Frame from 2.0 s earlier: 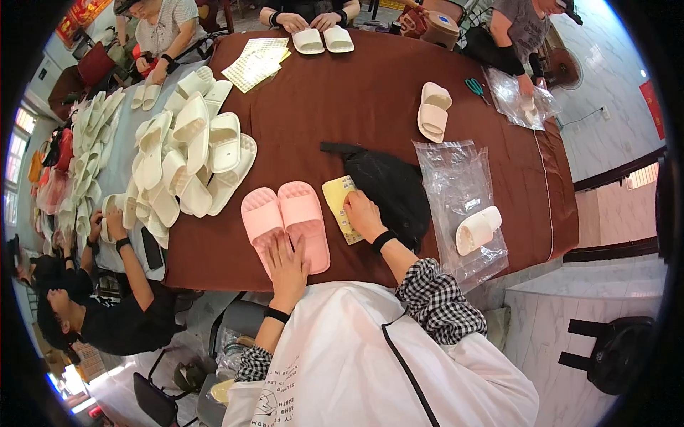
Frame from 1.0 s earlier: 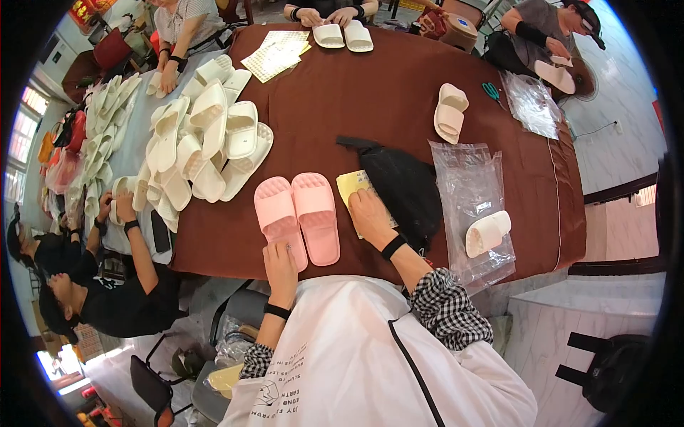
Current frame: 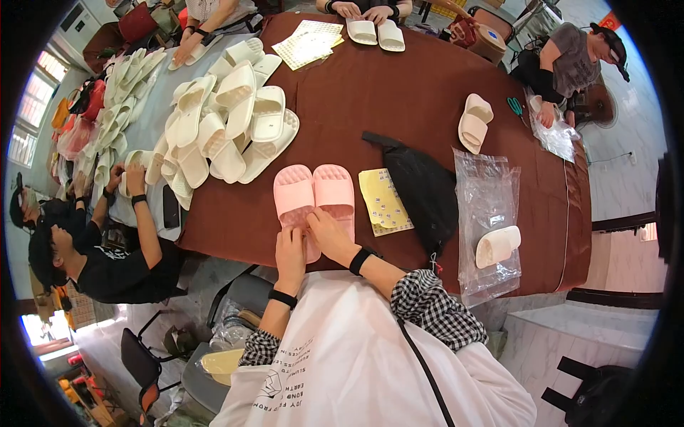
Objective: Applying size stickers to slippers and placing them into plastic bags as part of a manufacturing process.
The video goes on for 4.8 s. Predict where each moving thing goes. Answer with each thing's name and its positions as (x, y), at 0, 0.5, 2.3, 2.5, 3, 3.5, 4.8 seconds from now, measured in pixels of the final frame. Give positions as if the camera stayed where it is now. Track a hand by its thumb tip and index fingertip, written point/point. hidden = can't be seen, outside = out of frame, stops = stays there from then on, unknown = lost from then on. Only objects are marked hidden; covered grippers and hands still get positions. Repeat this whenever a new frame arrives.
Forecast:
left hand: (304, 238)/(301, 231) (304, 238)/(301, 234) (300, 254)/(301, 235) (302, 254)/(301, 238) (302, 254)/(301, 240) (303, 256)/(302, 241) (313, 245)/(313, 225)
right hand: (311, 230)/(309, 223) (310, 229)/(309, 223) (305, 228)/(305, 222) (313, 245)/(304, 233) (314, 244)/(304, 228) (312, 245)/(302, 231) (317, 242)/(315, 235)

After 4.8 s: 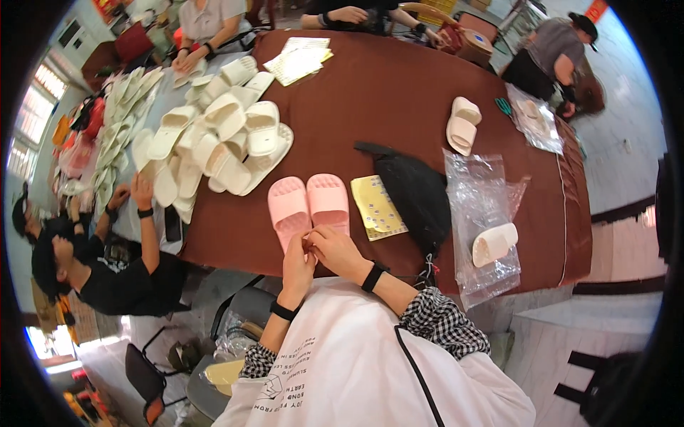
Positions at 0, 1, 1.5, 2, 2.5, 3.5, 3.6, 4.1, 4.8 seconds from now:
yellow sticker sheet: (377, 207) (366, 201) (366, 198) (366, 199) (366, 198) (360, 196) (361, 195) (363, 195) (377, 208)
left hand: (311, 252)/(310, 233) (357, 246)/(365, 226) (356, 248)/(365, 228) (356, 249)/(365, 230) (356, 246)/(363, 223) (350, 248)/(362, 221) (351, 247)/(362, 221) (351, 246)/(359, 222) (348, 249)/(355, 226)
right hand: (314, 249)/(311, 242) (370, 208)/(372, 207) (364, 208)/(365, 205) (365, 207)/(365, 204) (364, 212)/(364, 209) (358, 206)/(360, 202) (358, 206)/(361, 202) (359, 206)/(360, 202) (528, 251)/(533, 251)

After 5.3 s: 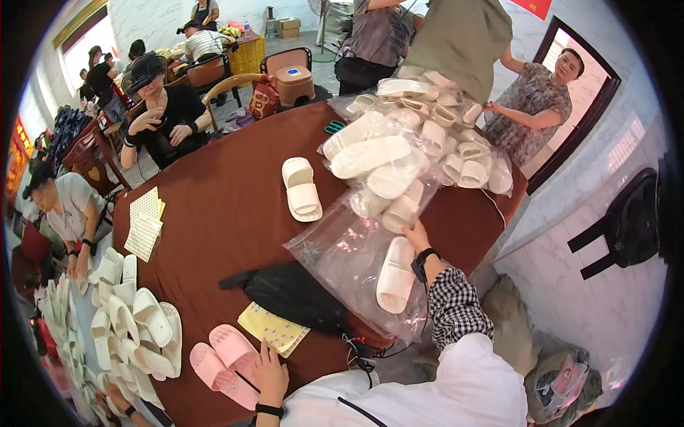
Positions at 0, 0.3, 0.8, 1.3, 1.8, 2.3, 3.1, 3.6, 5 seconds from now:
pink slipper: (222, 376) (222, 376) (222, 376) (220, 375) (226, 372) (224, 384) (246, 383) stops
pink slipper: (235, 352) (235, 352) (235, 352) (235, 352) (235, 352) (245, 355) (256, 335) (254, 343) (257, 367)
cream slipper: (397, 274) (397, 274) (389, 277) (392, 273) (386, 290) stops
stack of clear plastic bags: (358, 265) (365, 287) stops
left hand: (284, 368)/(273, 349) (284, 366)/(273, 347) (281, 365)/(270, 348) (239, 398)/(225, 388) (238, 370)/(219, 350) (221, 379)/(210, 364) (258, 404)/(221, 385) (264, 404)/(225, 389) (270, 395)/(229, 377)
right hand: (401, 226)/(412, 214) (408, 226)/(411, 220) (386, 292)/(388, 276) (389, 290)/(389, 274) (341, 314)/(332, 300) (237, 358)/(221, 346) (249, 335)/(256, 307) (258, 340)/(261, 307) (269, 364)/(261, 351)

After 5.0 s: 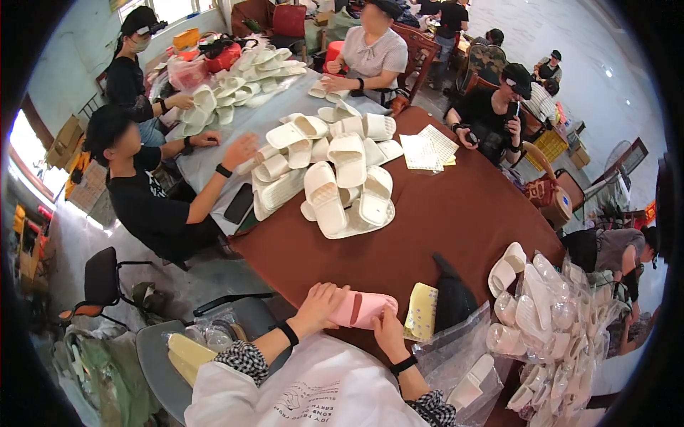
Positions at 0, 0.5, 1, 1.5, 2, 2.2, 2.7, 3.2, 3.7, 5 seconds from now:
pink slipper: (347, 307) (331, 271) (323, 140) stops
pink slipper: (371, 311) (350, 260) (330, 136) stops
clear plastic bag: (508, 341) (508, 341) (508, 341) (508, 341) (508, 341) (508, 341) (508, 341) (508, 341) (500, 335) (376, 269)
white slipper: hidden hidden hidden hidden hidden hidden (506, 340) (506, 340) (494, 333) (358, 294)
white slipper: hidden hidden hidden hidden hidden hidden (516, 344) (516, 344) (505, 336) (385, 256)
nested pair of white slippers: (375, 195) (375, 195) (375, 195) (366, 183) (350, 170) (346, 175) stops
large white slipper: (358, 222) (358, 222) (358, 222) (362, 210) (342, 195) (337, 202) (330, 205) stops
left hand: (337, 328)/(347, 287) (328, 295)/(320, 253) (354, 194)/(358, 166) (357, 225)/(373, 216) (325, 212)/(350, 202) (332, 226)/(353, 211) (350, 303)/(367, 281) (351, 301)/(365, 277) (353, 306)/(366, 282) (347, 276)/(357, 264)
right hand: (374, 319)/(383, 307) (394, 338)/(399, 321) (409, 359)/(413, 347) (430, 375)/(436, 365) (476, 389)/(479, 381) (477, 398)/(481, 391) (460, 403)/(477, 404) (477, 383)/(486, 377) (506, 340)/(509, 335) (431, 286)/(441, 269)

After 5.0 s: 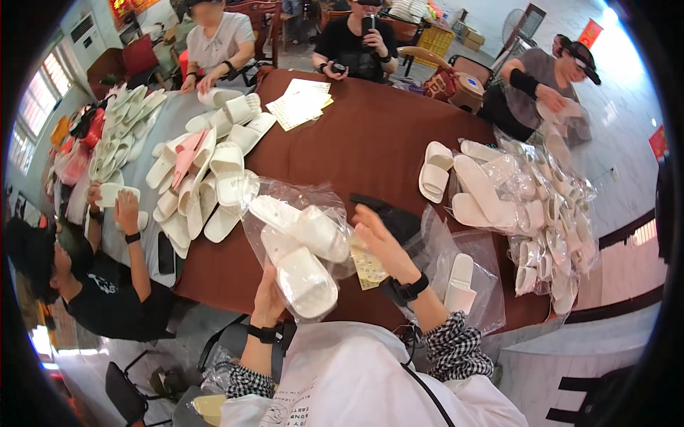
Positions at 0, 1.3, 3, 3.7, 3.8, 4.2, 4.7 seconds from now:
clear plastic bag: (298, 243) (331, 243) (450, 287) (450, 293) (449, 292) (450, 280) (442, 280)
white slipper: (299, 273) (315, 257) (385, 216) stops
white slipper: (302, 225) (277, 220) (296, 228) stops
left hand: (273, 266)/(281, 247) (302, 302)/(314, 314) (413, 265)/(420, 232) (443, 227)/(444, 212) (438, 226)/(445, 215) (441, 229)/(438, 203) (404, 248)/(414, 243)
right hand: (354, 232)/(359, 209) (382, 232)/(371, 221) (497, 307)/(509, 281) (504, 292)/(512, 270) (502, 291)/(510, 271) (491, 293)/(500, 279) (483, 311)/(485, 305)

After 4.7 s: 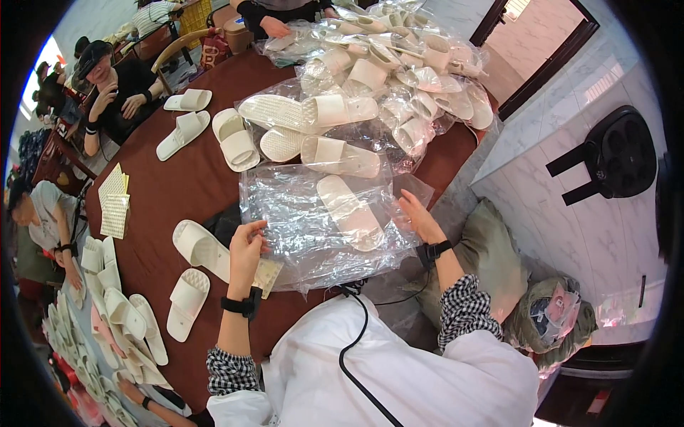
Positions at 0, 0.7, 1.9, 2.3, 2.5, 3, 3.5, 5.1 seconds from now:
cream slipper: (349, 212) (349, 212) (378, 207) (453, 188) (385, 204) (373, 204) (361, 205) hidden
stack of clear plastic bags: (337, 232) (337, 232) (330, 236) (345, 237) (350, 234) (353, 214) (359, 214) (359, 214)
clear plastic bag: (324, 224) (325, 227) (325, 221) (341, 225) (345, 225) (350, 199) (341, 191) hidden
left hand: (261, 237)/(266, 223) (265, 241)/(267, 219) (277, 244)/(276, 220) (272, 247)/(287, 228) (278, 238)/(295, 220) (317, 173)/(328, 165) (312, 220)/(308, 216) (291, 383)/(288, 379)
right hand: (400, 203)/(401, 192) (397, 217)/(396, 185) (406, 225)/(403, 214) (460, 215)/(461, 205) (417, 212)/(412, 201) (405, 213)/(398, 200) (390, 212)/(383, 198) (382, 191)/(381, 182)

